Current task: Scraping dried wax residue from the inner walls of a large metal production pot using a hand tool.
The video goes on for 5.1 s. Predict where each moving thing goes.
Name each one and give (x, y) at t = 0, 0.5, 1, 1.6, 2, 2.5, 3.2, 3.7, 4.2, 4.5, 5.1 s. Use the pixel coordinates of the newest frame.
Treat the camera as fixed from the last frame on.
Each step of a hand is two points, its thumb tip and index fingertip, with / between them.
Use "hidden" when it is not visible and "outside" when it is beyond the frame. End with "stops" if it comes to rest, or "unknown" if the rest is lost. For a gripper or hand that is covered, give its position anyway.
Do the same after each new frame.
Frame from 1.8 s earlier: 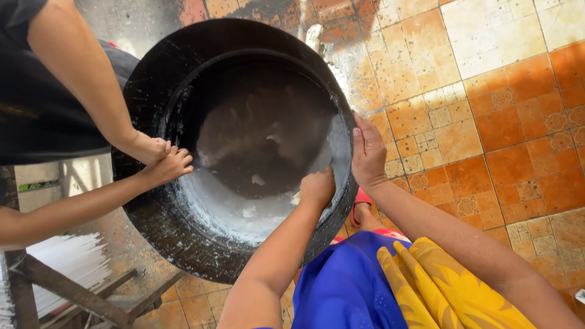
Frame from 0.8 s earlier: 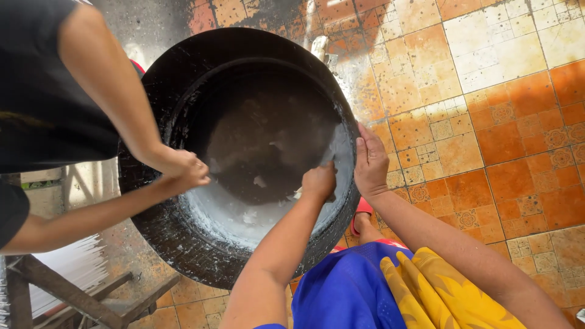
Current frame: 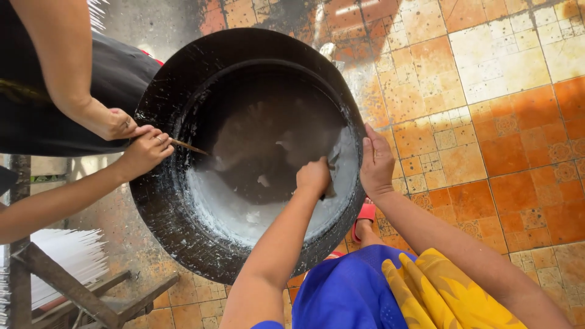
knife with a rag around its handle: (328, 166) (340, 147) (333, 151) (330, 185) (330, 180) (320, 186) (319, 196) (310, 208) (312, 203) (307, 214) (312, 204)
left hand: (322, 169)/(326, 164) (346, 152)/(341, 151) (338, 140)/(332, 143) (324, 195)/(327, 192) (326, 178)/(324, 177) (315, 189)/(315, 186) (315, 194)/(311, 194) (305, 219)/(308, 216) (311, 202)/(310, 200) (303, 225)/(304, 225) (310, 207)/(309, 206)

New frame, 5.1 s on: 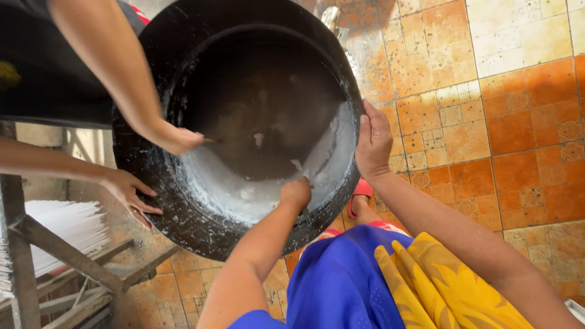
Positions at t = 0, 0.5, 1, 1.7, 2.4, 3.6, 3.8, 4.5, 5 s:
knife with a rag around its handle: (306, 182) (295, 183) (299, 189) (291, 195) (282, 194) (289, 199) (293, 197) (284, 202) (277, 203)
left hand: (303, 186)/(303, 184) (287, 188)/(288, 184) (293, 199)/(295, 197) (284, 205)/(285, 205) (297, 192)/(295, 195) (281, 206)/(283, 203) (285, 205)/(287, 201) (276, 207)/(278, 205) (270, 208)/(272, 204)
right hand: (365, 115)/(363, 99) (364, 116)/(363, 99) (365, 117)/(363, 100) (363, 117)/(362, 100) (364, 118)/(362, 101) (355, 172)/(367, 156) stops

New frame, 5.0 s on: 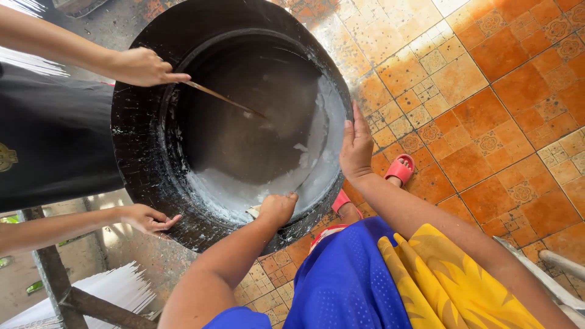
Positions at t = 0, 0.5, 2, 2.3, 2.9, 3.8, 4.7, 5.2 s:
knife with a rag around its handle: (293, 193) (287, 191) (295, 177) (301, 178) (285, 187) (275, 214) (334, 166) (251, 248)
left hand: (288, 200)/(290, 196) (281, 195)/(283, 196) (292, 178)/(292, 177) (302, 177)/(300, 176) (285, 195)/(278, 191) (285, 236)/(277, 231) (357, 193)/(350, 185) (260, 270)/(251, 261)
right hand: (349, 120)/(354, 101) (348, 121)/(355, 101) (350, 120)/(355, 100) (349, 121)/(354, 101) (350, 121)/(354, 102) (357, 215)/(343, 196) (352, 176)/(351, 183) (375, 171)/(362, 160)

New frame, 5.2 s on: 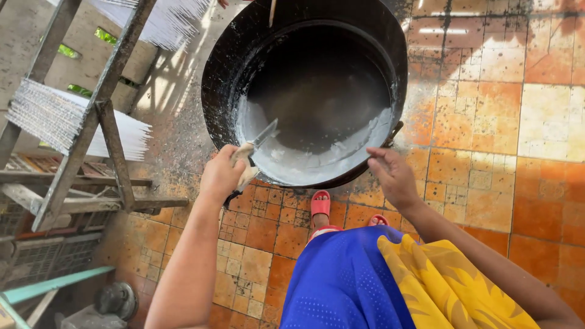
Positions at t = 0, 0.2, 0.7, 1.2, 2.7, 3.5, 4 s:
knife with a rag around its handle: (251, 146) (274, 149) (299, 158) (300, 159) (300, 149) (285, 152) (289, 157)
left hand: (244, 163)/(243, 155) (266, 155)/(268, 153) (290, 161)/(290, 163) (294, 162)/(292, 165) (295, 146)/(298, 151) (278, 153)/(276, 155) (286, 163)/(285, 165)
right hand: (369, 161)/(367, 149) (359, 129)/(354, 118) (357, 122)/(348, 111) (358, 118)/(350, 110) (361, 113)/(353, 108) (361, 117)/(353, 111) (360, 119)/(352, 111)

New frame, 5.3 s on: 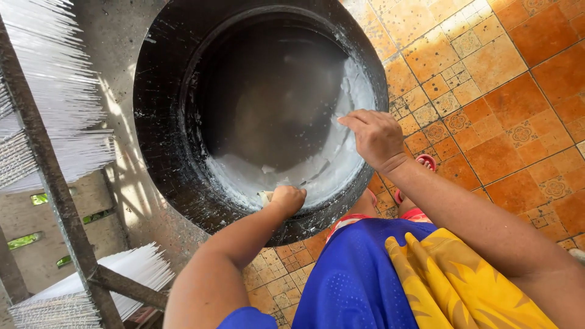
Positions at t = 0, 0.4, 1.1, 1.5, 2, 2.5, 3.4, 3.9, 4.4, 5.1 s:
knife with a rag around its handle: (300, 188) (290, 186) (285, 193) (276, 188) (253, 197) (258, 202) (282, 190) (260, 199) (255, 198) (287, 186)
left hand: (299, 195)/(299, 197) (284, 190)/(290, 183) (283, 203)/(285, 205) (272, 191)/(278, 189) (247, 198)/(246, 198) (257, 202)/(253, 209) (266, 187)/(271, 190) (250, 207)/(259, 206) (249, 207)/(256, 208) (275, 187)/(275, 190)
right hand: (355, 122)/(342, 122) (353, 120)/(340, 121) (354, 123)/(343, 124) (354, 123)/(340, 123) (351, 124)/(341, 125) (350, 127)/(336, 131) (311, 43)/(302, 48) (314, 46)/(306, 49) stops

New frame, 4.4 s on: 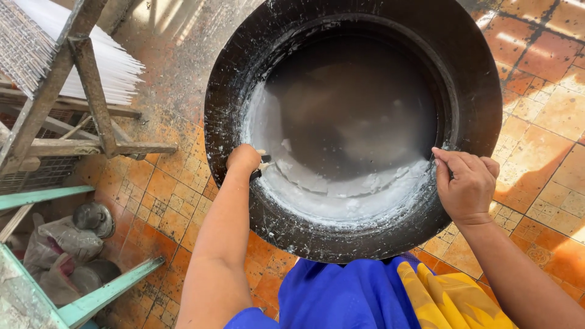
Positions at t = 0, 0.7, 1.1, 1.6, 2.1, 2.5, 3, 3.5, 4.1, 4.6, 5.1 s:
knife with a rag around its handle: (261, 157) (288, 174) (251, 120) (248, 98) (256, 97) (247, 96) (249, 102) (256, 105) (248, 106) (253, 93) (334, 156)
left hand: (251, 158)/(253, 163) (281, 165)/(278, 165) (240, 127)/(244, 119) (240, 109)/(245, 102) (250, 98)/(252, 101) (242, 100)/(244, 101) (241, 109)/(234, 117) (261, 113)/(261, 110) (241, 116)/(243, 121) (246, 95)/(245, 92) (321, 163)/(325, 155)
right hand: (441, 155)/(434, 150) (444, 153)/(435, 149) (443, 155)/(434, 150) (446, 154)/(437, 148) (446, 156)/(436, 150) (447, 158)/(437, 152) (444, 161)/(436, 153) (446, 159)/(439, 152) (442, 162)/(434, 155) (449, 156)/(440, 149) (482, 157)/(497, 140)

